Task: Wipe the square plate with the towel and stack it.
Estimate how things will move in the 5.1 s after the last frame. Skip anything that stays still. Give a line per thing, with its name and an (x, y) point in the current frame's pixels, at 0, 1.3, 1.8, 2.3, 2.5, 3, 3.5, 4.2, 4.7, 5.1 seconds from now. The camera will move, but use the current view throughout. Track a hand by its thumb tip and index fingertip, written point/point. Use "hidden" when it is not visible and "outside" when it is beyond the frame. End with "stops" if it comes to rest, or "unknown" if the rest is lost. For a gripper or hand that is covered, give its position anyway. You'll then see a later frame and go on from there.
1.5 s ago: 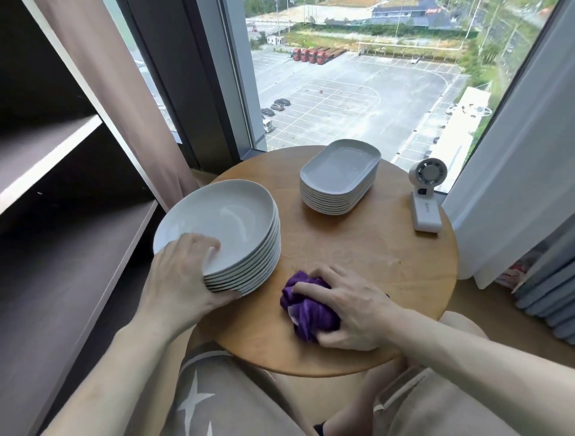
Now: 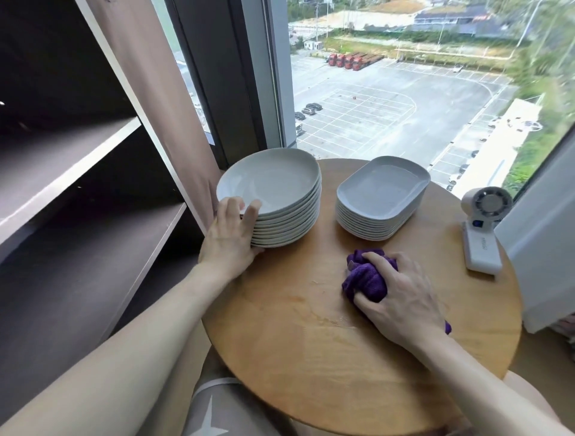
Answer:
stack of round white plates: (272, 195) (276, 181) stops
purple towel: (368, 277) (249, 258) (293, 288) (403, 285) (405, 286) (404, 285) (406, 283) (409, 285) (412, 284) (419, 268)
stack of white rounded rectangular plates: (381, 208) (381, 208) (381, 208) (381, 208) (381, 208) (382, 207) (379, 216) (348, 264) (339, 274) (333, 273)
white rounded rectangular plate: (384, 187) (384, 187) (384, 187) (384, 187) (384, 187) (383, 189) (380, 197) (350, 244) (339, 255) (333, 255)
left hand: (261, 254)/(254, 208) (239, 320)/(220, 251) (240, 314)/(229, 264) (262, 299)/(260, 262) (344, 260)/(324, 220) (355, 208)/(343, 194) (351, 221)/(341, 203) (308, 264)/(307, 237) (292, 271)/(300, 245) (286, 260)/(304, 238)
right hand: (353, 294)/(366, 258) (232, 271)/(248, 240) (284, 310)/(289, 269) (385, 299)/(406, 263) (386, 301)/(406, 266) (390, 298)/(407, 269) (389, 296)/(410, 264) (390, 298)/(413, 262) (394, 296)/(415, 263) (402, 278)/(418, 246)

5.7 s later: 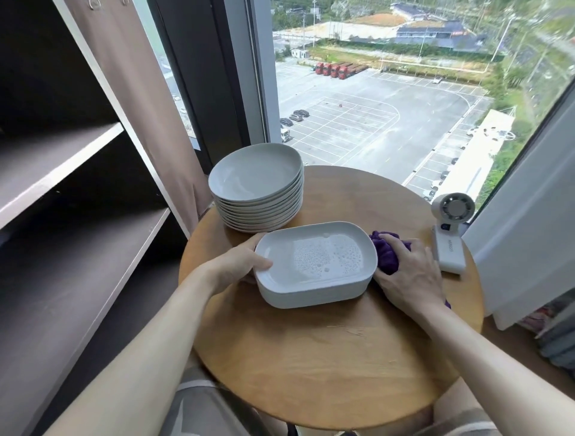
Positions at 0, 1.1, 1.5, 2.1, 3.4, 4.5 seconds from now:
purple towel: (387, 253) (416, 305) (426, 282) (357, 256) (359, 286) (292, 286)
stack of white rounded rectangular plates: (315, 272) (312, 288) (314, 289) (366, 324) stops
white rounded rectangular plate: (315, 256) (311, 271) (314, 271) (371, 306) stops
left hand: (268, 267)/(282, 239) (294, 314)/(277, 245) (299, 316)/(280, 247) (310, 322)/(276, 241) (298, 322)/(285, 245) (299, 321)/(279, 243)
right hand: (367, 263)/(383, 235) (411, 283)/(411, 281) (435, 250)/(415, 246) (337, 269)/(359, 235) (343, 301)/(347, 269) (281, 303)/(292, 280)

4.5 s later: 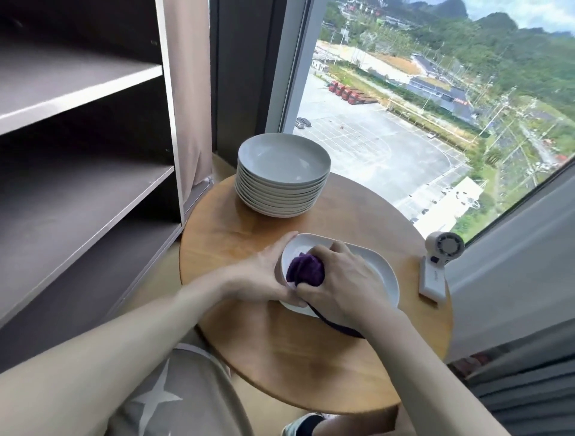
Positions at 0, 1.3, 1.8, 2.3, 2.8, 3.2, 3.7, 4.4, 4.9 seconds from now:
purple towel: (307, 270) (306, 264) (371, 304) (395, 309) (358, 285) (346, 297) (380, 297) (389, 295) (378, 298)
left hand: (304, 303)/(298, 229) (302, 304)/(325, 241) (329, 332)/(338, 258) (330, 337)/(341, 260) (332, 330)/(329, 253) (333, 334)/(329, 254) (335, 334)/(338, 264) (339, 338)/(344, 271) (334, 332)/(345, 272)
right hand: (295, 282)/(306, 265) (296, 277)/(302, 247) (356, 315)/(366, 279) (382, 331)/(401, 278) (347, 312)/(364, 261) (347, 329)/(343, 274) (378, 327)/(380, 277) (385, 317)/(389, 276) (372, 322)/(371, 273)

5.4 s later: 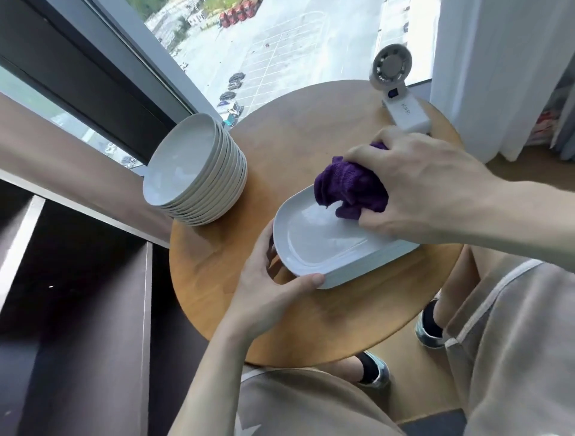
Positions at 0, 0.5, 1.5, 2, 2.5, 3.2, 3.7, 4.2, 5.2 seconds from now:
purple towel: (352, 187) (323, 241) (339, 205) (345, 195) (343, 193) (360, 143) (395, 123) (399, 98) (317, 204)
white rounded rectangular plate: (345, 219) (345, 219) (345, 219) (341, 217) (333, 210) (313, 200) (293, 190) (304, 209) (323, 221)
left hand: (323, 280)/(293, 216) (323, 277)/(294, 217) (325, 277)/(261, 207) (325, 277)/(281, 218) (307, 262)/(275, 217) unknown
right hand: (340, 210)/(347, 166) (327, 270)/(313, 225) (341, 234)/(327, 182) (344, 225)/(334, 171) (344, 222)/(331, 167) (354, 169)/(347, 127) (385, 111)/(390, 119) (384, 108)/(392, 78) (329, 241)/(300, 173)

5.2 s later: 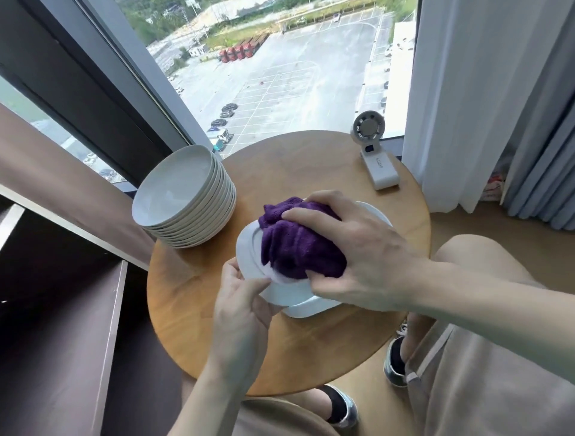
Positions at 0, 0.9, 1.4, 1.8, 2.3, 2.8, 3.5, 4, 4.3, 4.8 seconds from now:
purple towel: (299, 241) (323, 245) (324, 241) (313, 246) (308, 245) (216, 263) (332, 207) (292, 294) (231, 281) (325, 218)
white rounded rectangular plate: (304, 256) (304, 258) (295, 252) (299, 263) (296, 262) (285, 267) (302, 261) (305, 265) (293, 271) (302, 267)
left hand: (275, 276)/(267, 248) (270, 287)/(263, 269) (270, 284)/(264, 265) (271, 288)/(264, 267) (276, 284)/(262, 259) (231, 275)/(256, 261) (272, 288)/(262, 270) (268, 288)/(266, 272) (220, 266)/(249, 267) (273, 286)/(266, 277)
right hand: (308, 274)/(287, 213) (332, 278)/(305, 226) (332, 266)/(307, 223) (321, 281)/(302, 225) (310, 283)/(300, 222) (222, 293)/(210, 240) (323, 230)/(331, 200) (285, 332)/(289, 268) (228, 319)/(224, 262) (317, 238)/(330, 193)

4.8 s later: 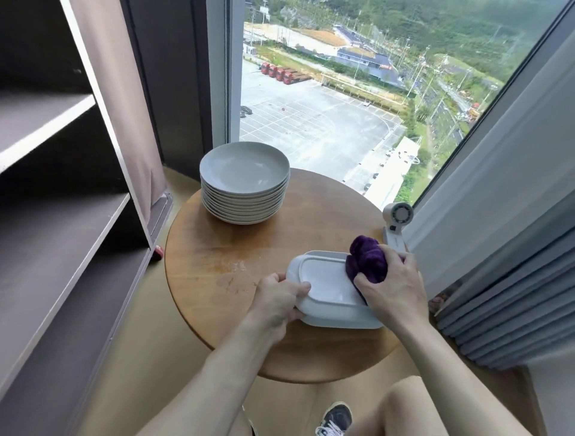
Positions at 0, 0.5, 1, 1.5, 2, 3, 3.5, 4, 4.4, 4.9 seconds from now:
purple towel: (367, 260) (367, 281) (335, 269) (353, 278) (351, 278) (346, 277) (317, 267) (365, 260) (373, 282) (313, 266)
white rounded rectangular plate: (335, 285) (332, 285) (318, 269) (282, 257) (262, 242) (249, 277) stops
left hand: (309, 288)/(296, 279) (304, 286)/(294, 276) (291, 271)/(282, 256) (250, 255)/(246, 240) (244, 248)/(253, 237) (322, 318)/(303, 257) (327, 305)/(314, 261) (322, 308)/(300, 252) (321, 309)/(299, 252) (325, 311)/(309, 267)
right hand: (357, 271)/(377, 245) (354, 294)/(379, 264) (321, 292)/(342, 247) (340, 293)/(364, 261) (334, 288)/(363, 262) (334, 293)/(353, 261) (304, 281)/(313, 253) (349, 268)/(370, 247) (360, 293)/(376, 270) (304, 280)/(312, 254)

